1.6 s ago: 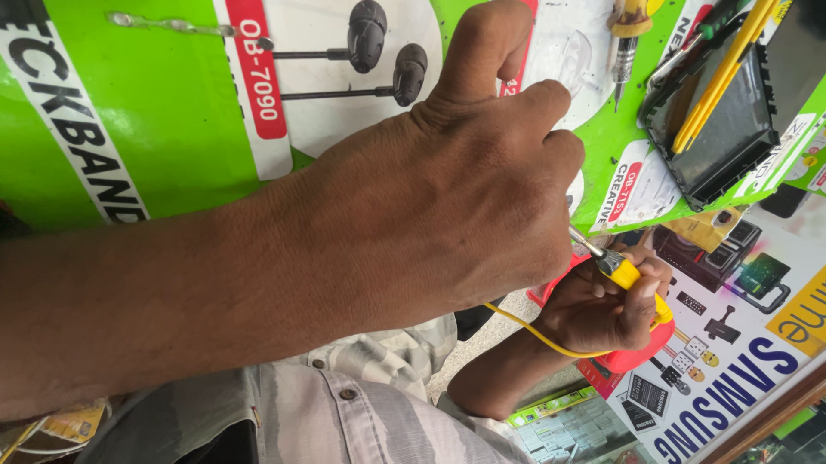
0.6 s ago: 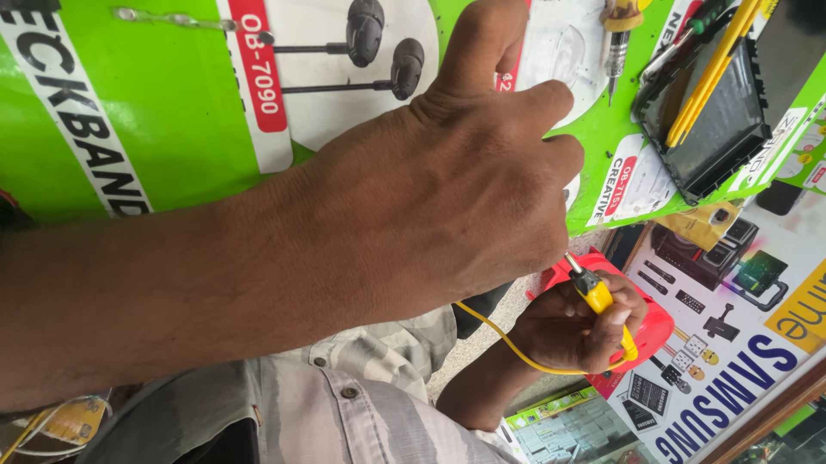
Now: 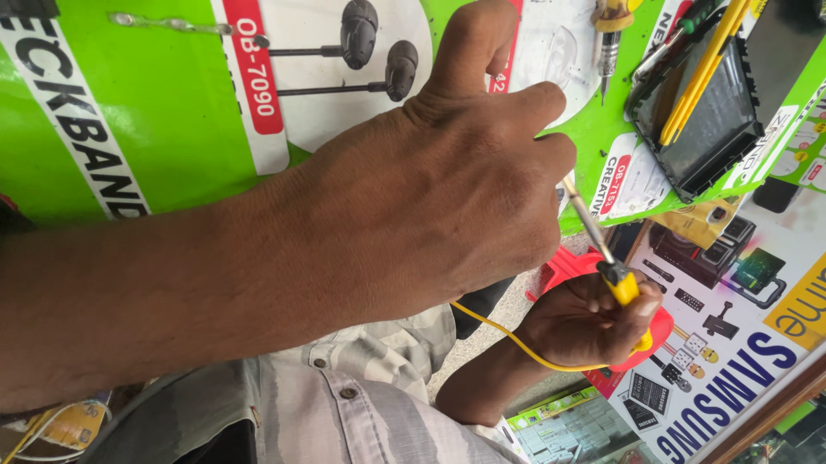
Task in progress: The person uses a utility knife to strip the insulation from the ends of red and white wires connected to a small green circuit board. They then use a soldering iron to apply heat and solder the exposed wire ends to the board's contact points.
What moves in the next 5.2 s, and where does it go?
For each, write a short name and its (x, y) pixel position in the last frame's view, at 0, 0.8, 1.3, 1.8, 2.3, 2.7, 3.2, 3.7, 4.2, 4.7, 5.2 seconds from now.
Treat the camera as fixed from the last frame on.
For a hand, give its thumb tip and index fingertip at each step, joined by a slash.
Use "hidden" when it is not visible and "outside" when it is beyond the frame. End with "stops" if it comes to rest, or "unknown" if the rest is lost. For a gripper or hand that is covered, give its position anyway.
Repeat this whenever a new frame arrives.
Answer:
yellow soldering iron: (617, 277) (599, 280) (591, 278) (570, 303) (568, 303) (684, 288) (664, 303) (666, 302) (612, 304) (599, 298) (589, 294)
left hand: (481, 216)/(442, 220) (486, 226)/(429, 233) (479, 222)/(432, 233) (477, 216)/(428, 218) (479, 211)/(434, 212) (480, 213)/(434, 210) (510, 218)/(451, 210) (472, 244)/(436, 237) (494, 251)/(437, 248) (477, 260)/(433, 264) (483, 243)/(435, 243)
right hand: (658, 316)/(648, 291) (641, 311)/(633, 286) (630, 299)/(611, 291) (605, 333)/(599, 314) (607, 335)/(600, 315) (687, 323)/(675, 295) (681, 333)/(663, 326) (682, 335)/(663, 327) (647, 332)/(638, 311) (635, 325)/(626, 304) (626, 320)/(625, 301)

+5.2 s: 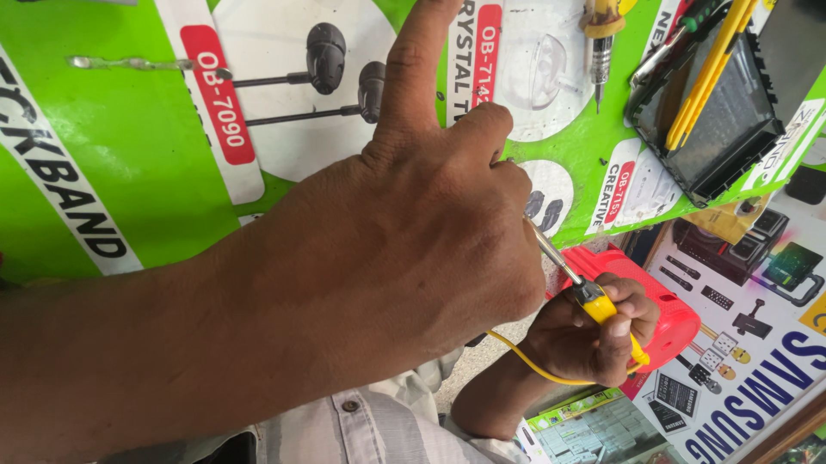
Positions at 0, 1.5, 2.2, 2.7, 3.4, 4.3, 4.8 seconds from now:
yellow soldering iron: (592, 299) (609, 297) (599, 299) (577, 312) (577, 314) (581, 310) (742, 308)
left hand: (469, 259)/(419, 261) (478, 244)/(433, 241) (476, 243)/(429, 243) (469, 244)/(437, 230) (483, 228)/(448, 227) (491, 224)/(467, 215) (475, 237)/(465, 226)
right hand: (630, 326)/(629, 306) (643, 323)/(635, 307) (635, 323)/(627, 305) (608, 343)/(611, 326) (605, 348)/(610, 333) (611, 348)/(619, 332) (737, 367)/(742, 304)

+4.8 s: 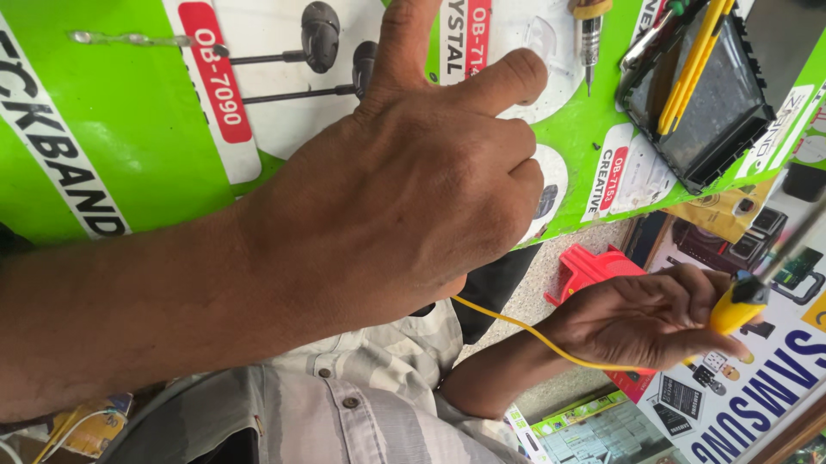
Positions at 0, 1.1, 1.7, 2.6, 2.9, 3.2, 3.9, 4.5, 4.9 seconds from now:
yellow soldering iron: (743, 296) (685, 258) (672, 239) (671, 235) (672, 235) (669, 233) (664, 239) (687, 240) (666, 240)
left hand: (470, 224)/(459, 213) (472, 222)/(450, 210) (447, 246)/(425, 232) (442, 253)/(417, 239) (442, 249)/(418, 236) (448, 228)/(426, 224) (459, 214)/(434, 218) (465, 221)/(451, 208) (463, 216)/(443, 211)
right hand: (741, 356)/(743, 293) (784, 281)/(734, 249) (806, 261)/(749, 235) (790, 254)/(741, 231) (791, 252)/(746, 228) (794, 254)/(748, 230) (774, 258)/(734, 234) (759, 251)/(724, 235) (754, 242)/(701, 236)

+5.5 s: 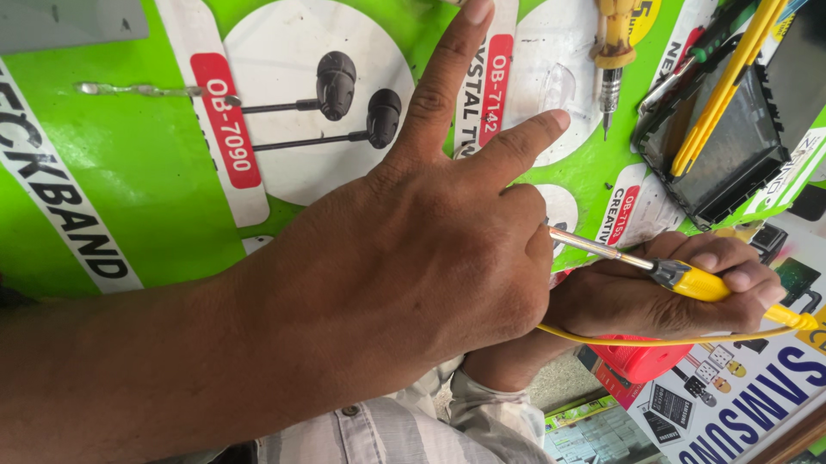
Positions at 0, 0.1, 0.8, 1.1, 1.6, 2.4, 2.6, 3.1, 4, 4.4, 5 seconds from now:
yellow soldering iron: (676, 277) (678, 274) (687, 278) (682, 277) (680, 276) (677, 275) (674, 273) (676, 274) (700, 293) (716, 302) (804, 278)
left hand: (477, 257)/(449, 254) (478, 256)/(452, 251) (467, 298)/(438, 272) (460, 307)/(430, 281) (465, 299)/(436, 276) (467, 303)/(436, 279) (468, 297)/(438, 267) (463, 283)/(442, 266) (472, 307)/(451, 256) (487, 287)/(484, 266) (508, 258)/(539, 181)
right hand: (796, 309)/(727, 288) (795, 309)/(729, 288) (802, 321)/(740, 296) (802, 318)/(740, 295) (793, 317)/(737, 294) (797, 309)/(744, 285) (802, 310)/(751, 288) (801, 311)/(753, 286) (785, 317)/(746, 293) (793, 327)/(755, 303) (796, 328)/(811, 288)

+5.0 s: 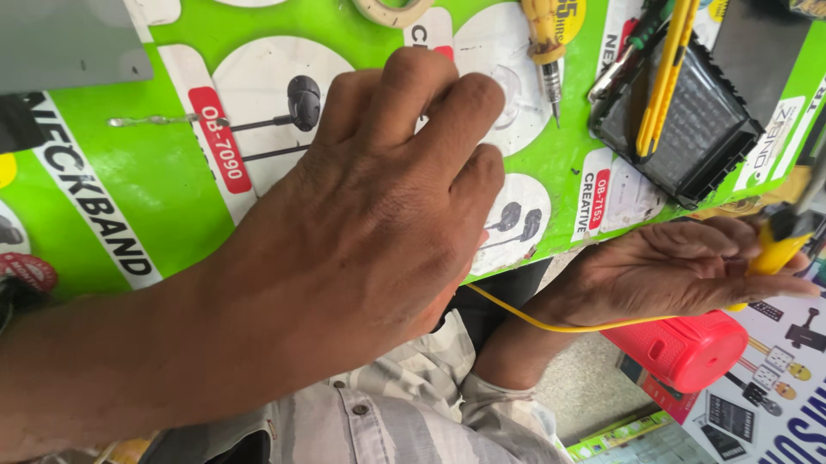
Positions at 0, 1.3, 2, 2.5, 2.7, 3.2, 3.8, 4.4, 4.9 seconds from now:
yellow soldering iron: (785, 232) (809, 207) (767, 215) (743, 192) (751, 188) (770, 174) (747, 198) (735, 208) (739, 213)
small circuit board with wires: hidden (532, 238) (570, 273) (580, 244) (580, 241) (592, 254) (592, 270) (605, 267) (606, 259)
left hand: (452, 235)/(464, 165) (560, 201)/(560, 166) (579, 260)/(574, 217) (574, 260)/(580, 219) (577, 260)/(591, 222) (585, 288)/(628, 276) (599, 307)/(653, 318) (607, 302)/(641, 286) (611, 292)/(653, 285)
right hand: (785, 282)/(795, 242) (787, 336)/(822, 247) (549, 279)/(692, 295) (552, 238)/(682, 269) (555, 235)/(686, 270) (580, 235)/(697, 251) (571, 240)/(672, 276) (544, 258)/(677, 292) (558, 258)/(678, 302)

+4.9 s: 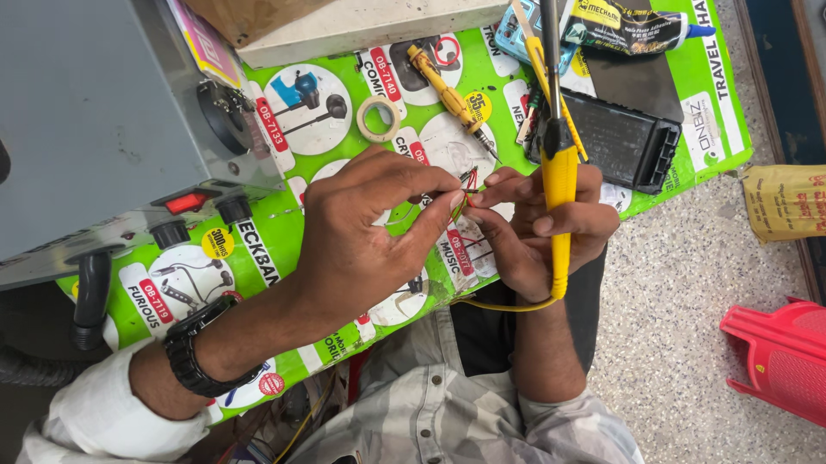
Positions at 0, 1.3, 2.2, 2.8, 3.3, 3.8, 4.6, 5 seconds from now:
yellow soldering iron: (558, 152) (559, 135) (570, 132) (573, 150) (571, 142) (750, 152) (657, 201) (635, 222)
small circuit board with wires: (467, 192) (459, 195) (462, 185) (465, 202) (473, 191) (403, 209) (411, 243) (403, 240)
left hand: (447, 195)/(447, 179) (439, 194)/(441, 188) (427, 212)/(433, 195) (460, 220)/(452, 185) (445, 198)/(442, 190) (386, 207)/(382, 205) (383, 215)/(396, 204) (389, 218)/(387, 204)
right hand: (478, 217)/(553, 216) (492, 197)/(557, 198) (506, 197)/(566, 196) (495, 203)/(563, 210) (515, 200)/(568, 207) (723, 225)/(756, 168) (723, 223)/(686, 185) (688, 234)/(658, 212)

